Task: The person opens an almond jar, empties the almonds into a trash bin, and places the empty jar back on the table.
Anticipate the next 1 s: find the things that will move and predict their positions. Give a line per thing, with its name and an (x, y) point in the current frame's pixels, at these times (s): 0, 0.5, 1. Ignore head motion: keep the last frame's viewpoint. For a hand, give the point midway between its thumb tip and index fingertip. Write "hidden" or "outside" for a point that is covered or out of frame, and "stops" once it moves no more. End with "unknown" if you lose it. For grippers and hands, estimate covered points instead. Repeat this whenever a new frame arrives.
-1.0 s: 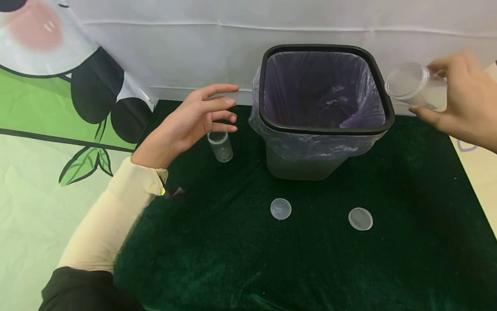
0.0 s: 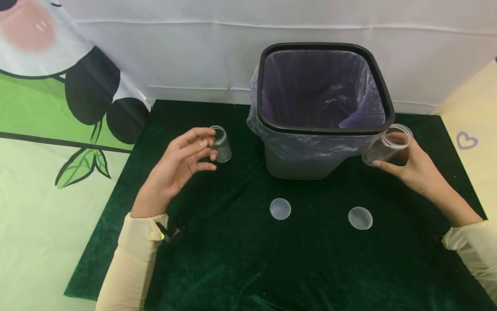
large clear plastic jar: (387, 146) (375, 158) hidden
left hand: (204, 138) (206, 157) unknown
right hand: (371, 148) (363, 159) unknown

